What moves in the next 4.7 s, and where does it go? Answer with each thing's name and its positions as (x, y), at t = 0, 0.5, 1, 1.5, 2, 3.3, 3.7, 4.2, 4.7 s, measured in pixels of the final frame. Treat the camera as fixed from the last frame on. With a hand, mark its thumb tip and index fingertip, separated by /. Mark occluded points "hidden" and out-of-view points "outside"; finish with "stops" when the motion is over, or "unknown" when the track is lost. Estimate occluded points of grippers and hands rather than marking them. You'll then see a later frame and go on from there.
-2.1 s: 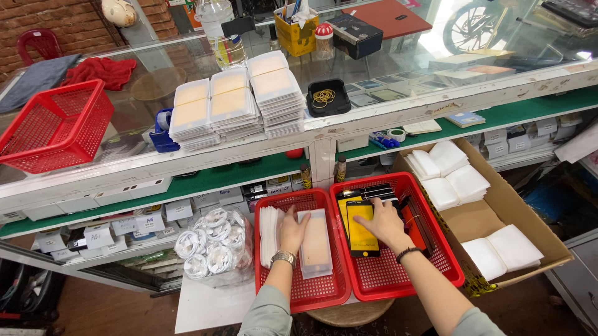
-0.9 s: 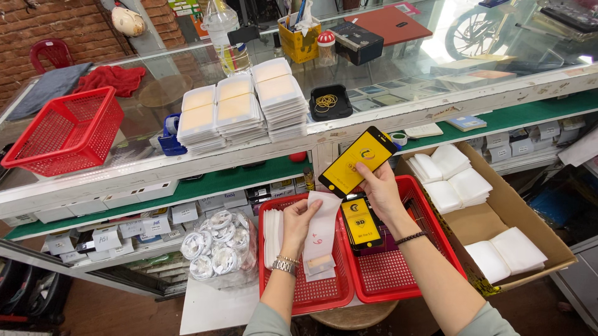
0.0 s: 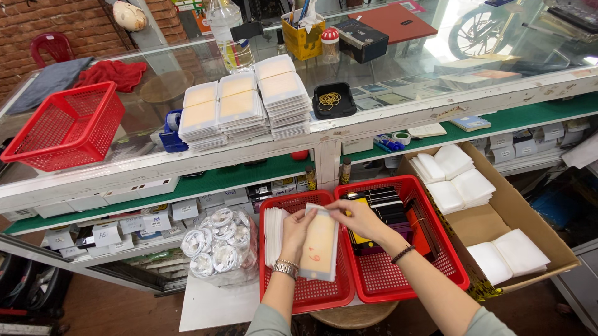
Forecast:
yellow screen protector: (358, 233) (359, 220) (364, 192) (364, 158) (361, 165) (332, 205) (312, 243) (313, 257) (313, 257)
translucent white sleeve: hidden (284, 233) (313, 213) (333, 222) (331, 224) (328, 238) (312, 243) (313, 257) (313, 257)
yellow screen protector: hidden hidden (369, 225) (369, 225) (369, 225) (369, 225) (364, 218) (368, 218) (340, 199)
translucent white sleeve: hidden hidden hidden hidden hidden hidden hidden (284, 235) (320, 221)
left hand: (317, 210)/(321, 211) (276, 225)/(271, 204) (306, 205)/(298, 197) (334, 211)/(334, 209) (333, 213)/(335, 212) (327, 214)/(332, 214) (314, 214)/(307, 213) (274, 220)/(273, 211) (315, 198)/(319, 197)
right hand: (333, 216)/(329, 209) (352, 225)/(374, 205) (371, 190)/(369, 182) (369, 166)/(372, 149) (369, 171)/(372, 154) (344, 180)/(339, 168) (355, 225)/(375, 202) (366, 219)/(375, 210) (343, 202)/(343, 194)

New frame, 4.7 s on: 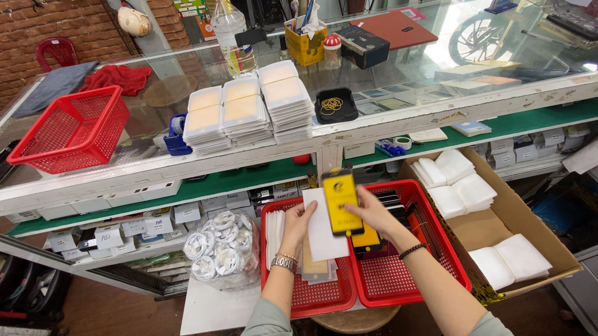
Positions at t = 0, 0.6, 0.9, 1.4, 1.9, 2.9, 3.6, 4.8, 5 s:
yellow screen protector: (342, 203) (356, 169) (338, 192) (323, 242) (319, 252) (319, 252) (319, 252) hidden hidden
translucent white sleeve: (322, 225) (330, 220) (332, 231) (323, 241) (319, 252) (319, 252) (319, 252) hidden hidden
yellow screen protector: (365, 237) (365, 237) (365, 237) (365, 237) (365, 221) (338, 204) (368, 158) (320, 240) (315, 241)
translucent white sleeve: hidden hidden hidden hidden (286, 236) (286, 236) (323, 226) (320, 240) (315, 241)
left hand: (317, 201)/(321, 201) (327, 211)/(330, 209) (326, 212)/(332, 212) (319, 214)/(319, 215) (281, 233)/(273, 210) (284, 220)/(279, 221) (324, 212)/(325, 209) (321, 208)/(324, 210) (310, 219)/(297, 206)
right hand: (344, 206)/(345, 198) (356, 178)/(357, 164) (341, 194)/(341, 173) (349, 209)/(347, 198) (361, 228)/(380, 216) (343, 209)/(338, 202) (361, 173)/(365, 160) (346, 206)/(344, 194) (352, 226)/(374, 201)

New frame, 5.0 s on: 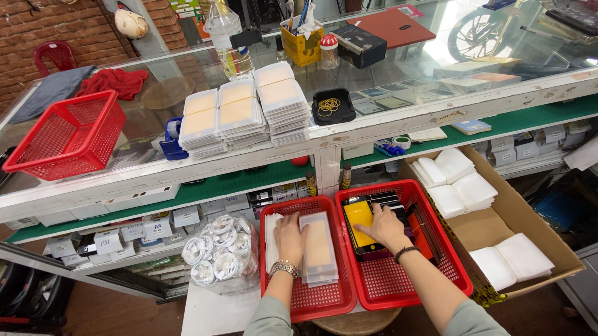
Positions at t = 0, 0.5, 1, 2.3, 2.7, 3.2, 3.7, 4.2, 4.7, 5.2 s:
yellow screen protector: (361, 223) (367, 221) (342, 202) (331, 198) (313, 247) (319, 264) stops
translucent white sleeve: hidden (284, 240) (317, 230) (325, 242) (313, 247) (319, 264) stops
yellow screen protector: hidden hidden (377, 229) (377, 229) (376, 225) (376, 219) (362, 191) (354, 168) (343, 176) (333, 202)
translucent white sleeve: hidden hidden hidden hidden hidden (282, 241) (294, 213) (315, 225) (328, 231) (323, 212)
left hand: (310, 221)/(297, 208) (280, 220)/(274, 217) (314, 204)/(316, 202) (329, 214)/(331, 214) (319, 217)/(313, 217) (272, 229)/(269, 213) (292, 201)/(292, 208) (319, 205)/(320, 204) (338, 217)/(337, 215) (330, 207)/(327, 208)
right hand: (352, 227)/(374, 202) (365, 223)/(380, 211) (344, 202)/(342, 195) (343, 177)/(339, 165) (360, 207)/(374, 191) (369, 224)/(392, 198) (361, 193)/(360, 182) (355, 176)/(355, 162) (345, 183)/(342, 172) (371, 178)/(372, 162)

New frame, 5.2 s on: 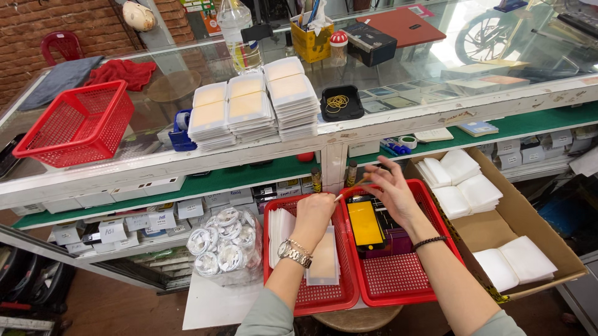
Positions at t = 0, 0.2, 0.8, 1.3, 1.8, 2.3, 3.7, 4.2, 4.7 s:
yellow screen protector: (338, 198) (358, 186) (317, 235) (322, 258) (322, 258) (322, 258) hidden hidden hidden
translucent white sleeve: (329, 207) (294, 223) (317, 235) (322, 258) (322, 258) (322, 258) hidden hidden hidden
yellow screen protector: (364, 224) (364, 224) (364, 224) (372, 218) (361, 188) (368, 155) (327, 242) (318, 254) (318, 254)
translucent white sleeve: hidden hidden hidden (290, 233) (317, 215) (330, 223) (326, 242) (318, 254) (318, 254)
yellow screen protector: hidden hidden hidden hidden (366, 226) (366, 226) (366, 226) (372, 220) (362, 182)
translucent white sleeve: hidden hidden hidden hidden hidden hidden hidden (287, 236) (323, 214)
left hand: (334, 204)/(331, 204) (334, 204)/(335, 203) (322, 210)/(315, 213) (290, 230)/(278, 205) (306, 204)/(303, 199) (330, 208)/(331, 206) (329, 214)/(314, 211) (273, 218)/(273, 210) (313, 204)/(307, 195)
right hand: (375, 177)/(378, 161) (373, 188)/(370, 169) (363, 209)/(376, 195) (365, 222)/(382, 213) (361, 195)/(359, 185) (364, 169)/(367, 152) (356, 230)/(378, 210) (366, 227)/(380, 221) (368, 189)/(369, 186)

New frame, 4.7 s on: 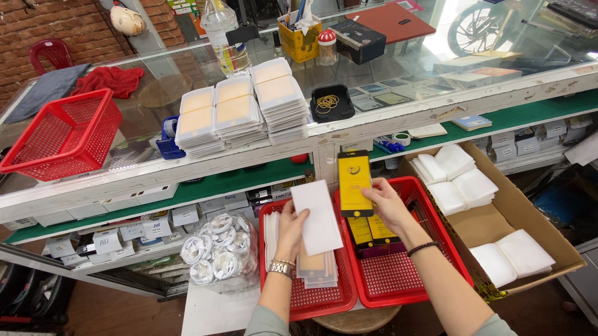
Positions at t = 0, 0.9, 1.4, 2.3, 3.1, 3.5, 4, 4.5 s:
yellow screen protector: (355, 184) (335, 170) (333, 193) (320, 253) (320, 253) hidden hidden hidden
translucent white sleeve: (317, 217) (327, 229) (321, 240) (320, 253) (320, 253) hidden hidden hidden
yellow screen protector: (381, 228) (381, 228) (381, 228) (379, 217) (342, 190) (353, 165) (334, 190) (321, 233)
translucent white sleeve: hidden hidden hidden (280, 229) (319, 225) (330, 226) (326, 236) (321, 233)
left hand: (309, 206)/(303, 196) (336, 213)/(335, 211) (330, 212)/(332, 212) (288, 234)/(274, 208) (314, 201)/(315, 206) (330, 212)/(330, 211) (323, 210)/(329, 211) (319, 204)/(321, 206)
right hand: (364, 188)/(364, 184) (339, 178)/(344, 163) (346, 170)/(350, 146) (368, 226)/(392, 199) (344, 195)/(340, 183) (352, 174)/(353, 161) (341, 178)/(340, 165) (349, 193)/(348, 186)

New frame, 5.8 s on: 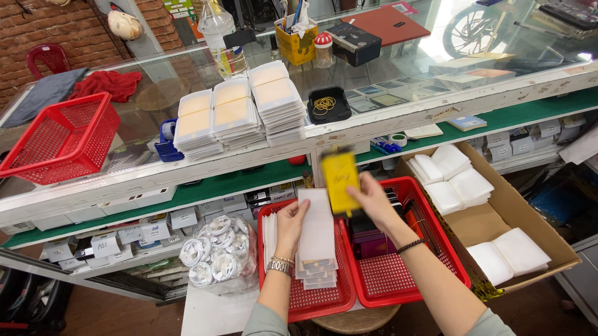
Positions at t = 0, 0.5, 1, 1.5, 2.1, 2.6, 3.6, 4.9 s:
yellow screen protector with handwriting: (342, 183) (350, 170) (327, 191) (310, 240) (310, 244) (309, 236) hidden hidden
translucent white sleeve: (316, 224) (322, 223) (321, 234) (311, 241) (311, 246) (310, 237) hidden hidden
stack of sleeved screen protectors: (317, 273) (317, 273) (317, 273) (317, 273) (313, 242) (302, 228) (292, 226) (247, 244)
left hand: (308, 201)/(312, 207) (318, 208)/(323, 207) (315, 210)/(322, 212) (311, 209)/(303, 211) (319, 234)/(309, 242) (316, 234)/(311, 227) (318, 230)/(303, 210) (275, 227)/(289, 221)
right hand: (347, 189)/(347, 183) (348, 182)/(350, 167) (339, 172)/(340, 151) (323, 226)/(325, 203) (325, 238)/(325, 220) (320, 226)/(325, 198) (323, 208)/(318, 202) (329, 262)/(326, 257)

